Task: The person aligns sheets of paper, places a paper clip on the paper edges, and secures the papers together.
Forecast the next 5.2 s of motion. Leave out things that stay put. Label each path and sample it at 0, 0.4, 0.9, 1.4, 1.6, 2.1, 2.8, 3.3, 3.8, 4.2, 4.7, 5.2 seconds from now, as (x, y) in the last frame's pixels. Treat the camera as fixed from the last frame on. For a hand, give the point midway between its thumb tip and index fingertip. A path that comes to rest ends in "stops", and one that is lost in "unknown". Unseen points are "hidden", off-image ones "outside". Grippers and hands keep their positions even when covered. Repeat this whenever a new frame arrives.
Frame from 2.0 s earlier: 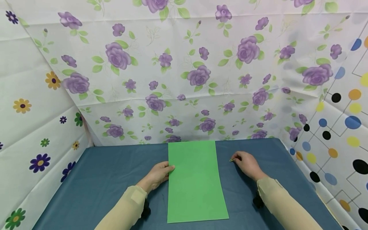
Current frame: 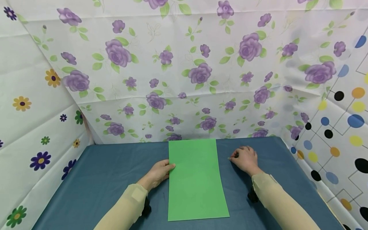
small yellow paper clip: (230, 158) (230, 158) (230, 158) (231, 157) (230, 156) (231, 157) (232, 159) (232, 159) (233, 148) (229, 141) (220, 133) (205, 131)
right hand: (228, 158) (228, 158) (227, 158) (228, 156) (229, 153) (227, 156) (230, 159) (229, 158) (229, 146) (225, 139) (216, 132) (202, 128)

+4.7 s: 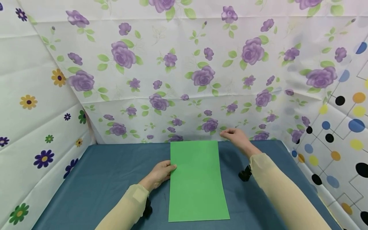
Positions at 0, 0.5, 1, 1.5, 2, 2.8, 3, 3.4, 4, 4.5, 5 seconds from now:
small yellow paper clip: (221, 135) (207, 132) (193, 133) (183, 136) (176, 138) stops
right hand: (217, 134) (204, 130) (189, 130) (179, 132) (173, 134) (172, 137) (172, 137) (173, 137) (174, 138) (174, 138) (178, 137)

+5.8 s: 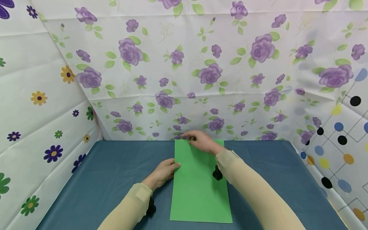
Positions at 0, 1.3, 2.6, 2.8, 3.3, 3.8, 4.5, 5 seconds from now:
right hand: (183, 138) (182, 139) (183, 140) (183, 141) (184, 140) (197, 133) (224, 141) (221, 160)

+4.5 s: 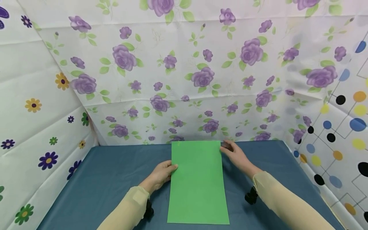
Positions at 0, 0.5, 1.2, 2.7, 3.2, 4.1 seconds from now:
left hand: (177, 163) (176, 162) (176, 162) (175, 177) (175, 176) (171, 173)
right hand: (219, 142) (216, 161) (213, 172) (216, 174) (216, 175) (214, 171)

